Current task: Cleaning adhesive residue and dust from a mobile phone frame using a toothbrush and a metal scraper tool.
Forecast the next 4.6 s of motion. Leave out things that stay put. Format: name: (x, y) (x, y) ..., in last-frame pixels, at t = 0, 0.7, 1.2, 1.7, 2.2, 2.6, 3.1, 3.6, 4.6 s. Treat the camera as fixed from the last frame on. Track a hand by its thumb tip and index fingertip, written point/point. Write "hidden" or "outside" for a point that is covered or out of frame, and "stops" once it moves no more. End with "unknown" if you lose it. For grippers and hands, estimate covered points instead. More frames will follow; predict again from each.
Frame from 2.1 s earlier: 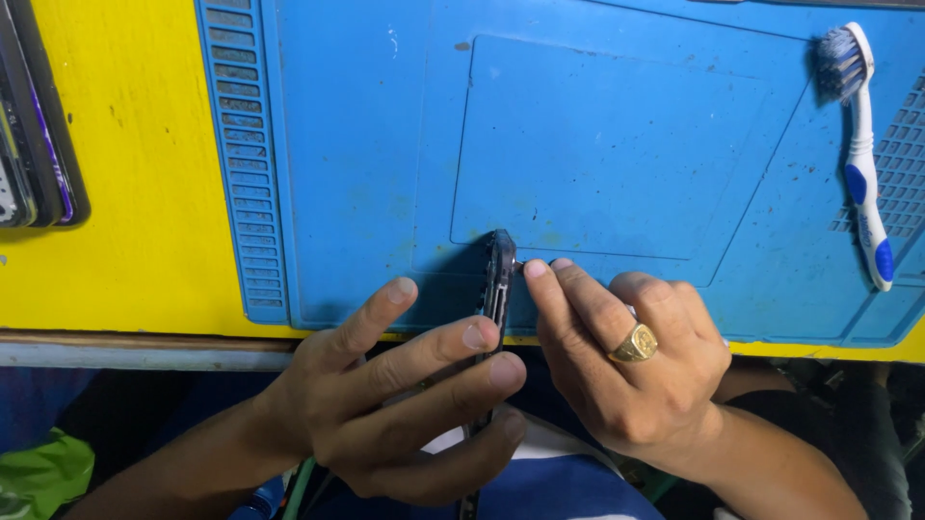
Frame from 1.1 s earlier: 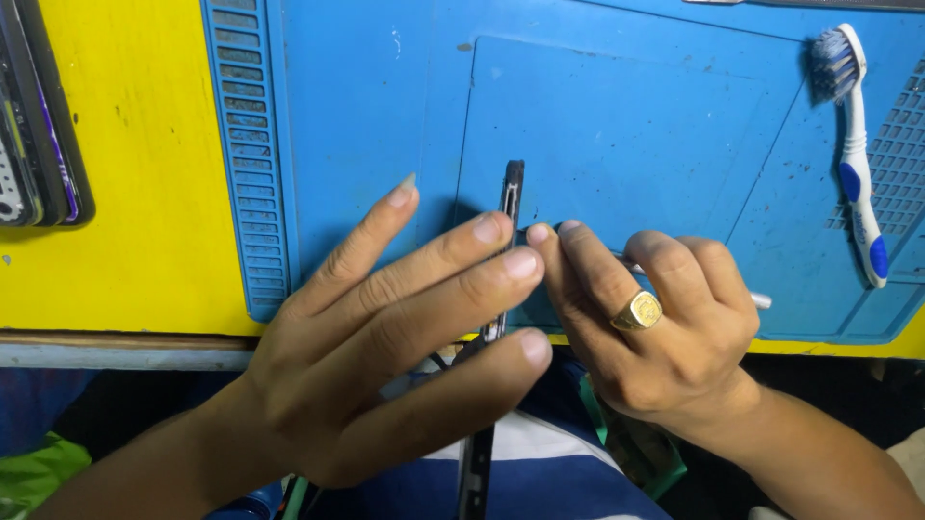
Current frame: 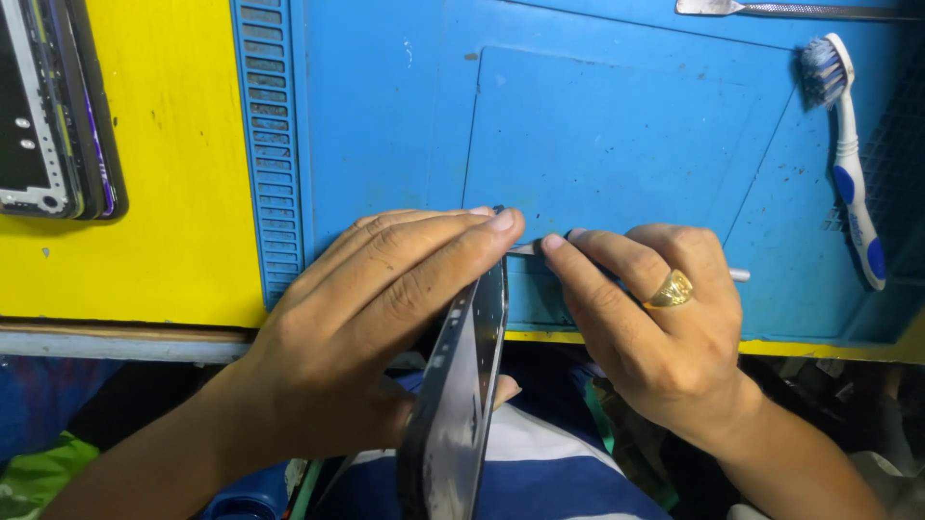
black and silver phone frame: (462, 368) (488, 365) (483, 369) (483, 368) (460, 377) (459, 356) (407, 187) (438, 110) (410, 96)
silver craft knife: (633, 263) (641, 260) (640, 251) (642, 249) (645, 235) (650, 230) (657, 212) (645, 211) (636, 214)
left hand: (522, 387)/(501, 235) (527, 389)/(519, 237) (531, 383)/(511, 251) (529, 385)/(513, 251) (523, 384)/(493, 237) (520, 381)/(495, 219) (473, 328)/(486, 193) (474, 287)/(506, 92) (460, 266)/(489, 91)
right hand: (565, 263)/(549, 241) (551, 246)/(540, 231) (554, 236)/(541, 225) (556, 232)/(540, 225) (555, 219)/(540, 210) (559, 221)/(550, 205) (576, 209)/(569, 195) (590, 208)/(556, 185) (583, 202)/(553, 184)

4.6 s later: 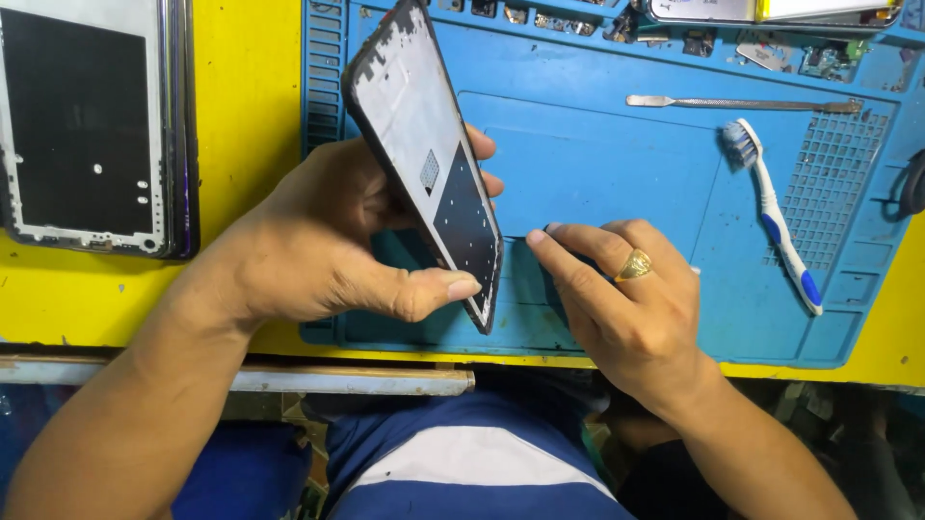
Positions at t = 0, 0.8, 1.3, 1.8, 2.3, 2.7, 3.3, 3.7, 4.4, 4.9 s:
black and silver phone frame: (431, 170) (429, 302) (449, 369) (458, 377) (463, 385) (465, 390) (466, 394) (458, 364) (445, 142) (414, 177)
silver craft knife: (600, 254) (583, 273) (588, 284) (585, 279) (592, 282) (589, 283) (583, 303) (641, 275) (720, 232) (720, 232)
white and blue toothbrush: (770, 215) (770, 215) (770, 215) (770, 215) (770, 215) (770, 215) (770, 215) (770, 215) (762, 218) (644, 331)
left hand: (467, 290)/(485, 165) (467, 378)/(464, 223) (501, 394)/(481, 259) (503, 394)/(491, 264) (509, 394)/(495, 271) (513, 397)/(493, 276) (514, 394)/(490, 278) (510, 395)/(486, 251) (325, 218)/(527, 124) (305, 249)/(524, 157)
right hand: (559, 245)/(535, 232) (553, 266)/(533, 253) (555, 283)/(533, 264) (548, 276)/(529, 259) (550, 278)/(530, 265) (556, 274)/(532, 262) (553, 301)/(529, 280) (598, 262)/(584, 245) (782, 227)/(795, 194) (636, 343)/(649, 316)

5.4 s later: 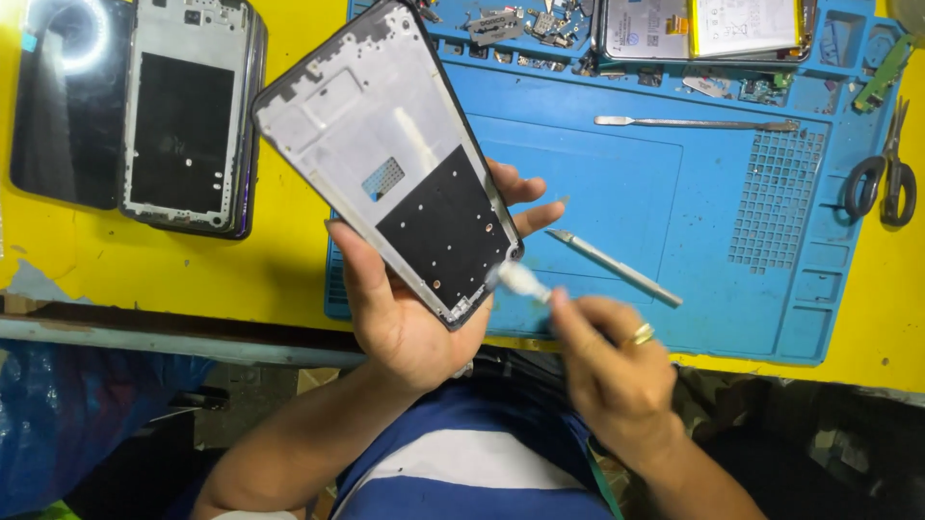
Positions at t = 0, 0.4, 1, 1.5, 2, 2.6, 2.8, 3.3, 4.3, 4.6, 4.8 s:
black and silver phone frame: (397, 170) (407, 169) (571, 224) (604, 245) (558, 230) (544, 225) stops
silver craft knife: (614, 267) (614, 267) (631, 312) (596, 306) (542, 271) (530, 261) stops
white and blue toothbrush: (578, 318) (685, 281) (696, 212) stops
left hand: (333, 230)/(470, 156) (321, 188)/(482, 163) (531, 256)/(586, 225) (547, 271)/(560, 241) (498, 244)/(529, 219) (477, 236)/(474, 227) (480, 236)/(482, 228) (476, 233)/(468, 225) (481, 235)/(509, 224) stops
right hand: (570, 322)/(562, 294) (676, 263)/(675, 245) (665, 349)/(601, 295) (586, 308)/(568, 294) (525, 274)/(518, 264) (514, 262)/(510, 256) (513, 263)/(509, 257) stops

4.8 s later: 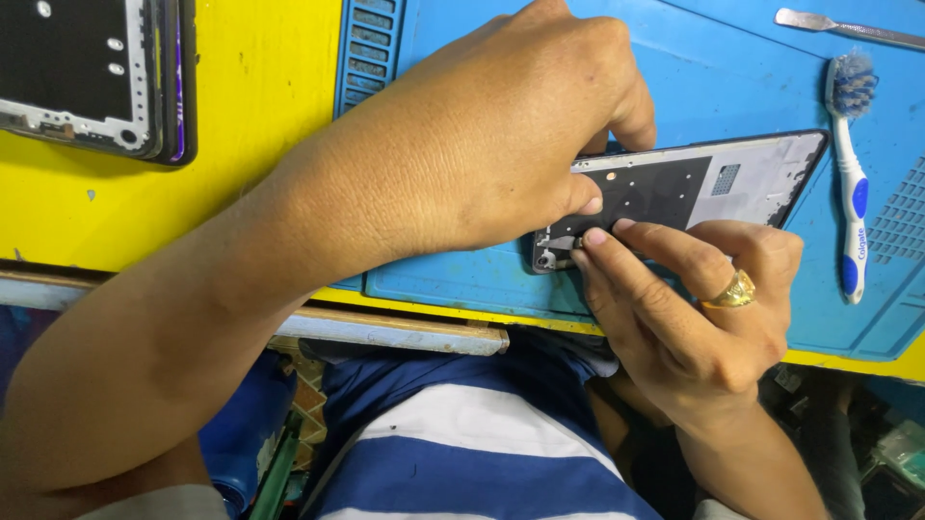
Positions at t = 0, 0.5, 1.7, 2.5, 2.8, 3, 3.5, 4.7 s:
right hand: (594, 241)/(593, 235) (591, 238)/(592, 234) (595, 238)/(596, 230) (594, 238)/(607, 233) (587, 246)/(601, 245) (583, 246)/(598, 244) (577, 250)/(593, 248) (577, 251)/(592, 246)

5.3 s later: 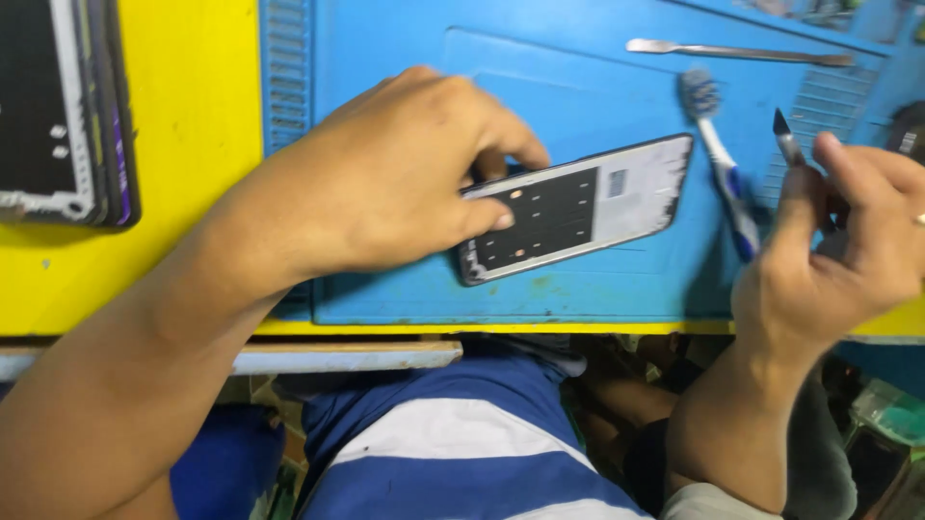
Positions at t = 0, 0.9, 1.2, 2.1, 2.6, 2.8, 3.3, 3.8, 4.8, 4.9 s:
black and silver phone frame: (575, 209) (742, 91) (697, 124) (395, 264) (344, 255) (378, 229) (400, 216) (426, 213) (510, 213) (512, 206)
silver craft knife: (812, 185) (758, 193) stops
white and blue toothbrush: (727, 170) (812, 205) (644, 280) (569, 369) (599, 330) (662, 275) (634, 282) (669, 319) (610, 416) (615, 415)
left hand: (498, 218)/(548, 170) (628, 194)/(624, 160) (616, 235)/(601, 162) (262, 424)/(524, 131) (211, 379)/(454, 126) (223, 303)/(489, 112) (254, 225)/(504, 127) (283, 206)/(524, 141) (383, 199)/(584, 159) (394, 198)/(583, 157)
right hand: (798, 154)/(814, 142) (779, 232)/(802, 186) (621, 302)/(590, 296) (546, 364)/(538, 323) (580, 328)/(566, 310) (646, 275)/(658, 236) (612, 293)/(637, 277) (629, 301)/(661, 285) (573, 357)/(570, 345) (572, 360)/(573, 344)

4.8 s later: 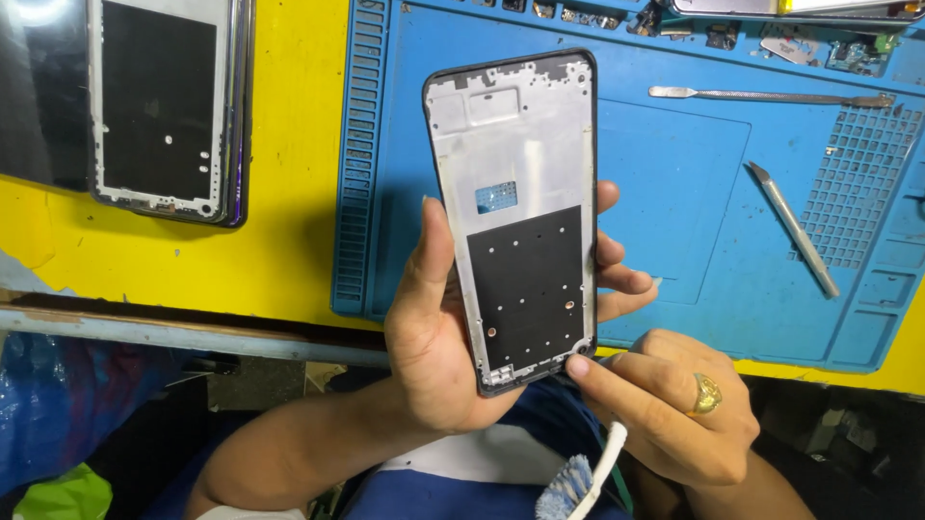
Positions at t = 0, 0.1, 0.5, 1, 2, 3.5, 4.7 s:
black and silver phone frame: (523, 228) (529, 225) (565, 238) (576, 231) (567, 228) (540, 214) (470, 309)
white and blue toothbrush: (619, 430) (623, 426) (625, 416) (619, 411) (613, 402) (632, 389) (791, 202)
left hand: (419, 210)/(593, 187) (429, 212)/(598, 187) (465, 236)/(631, 209) (483, 214)/(639, 196) (477, 227)/(627, 190) (447, 211)/(613, 179) (578, 420)/(503, 195)
right hand: (584, 368)/(579, 354) (583, 371)/(583, 355) (572, 370)/(578, 360) (562, 368)/(570, 363) (565, 365)/(570, 363) (576, 357)/(579, 355) (611, 344)/(612, 338)

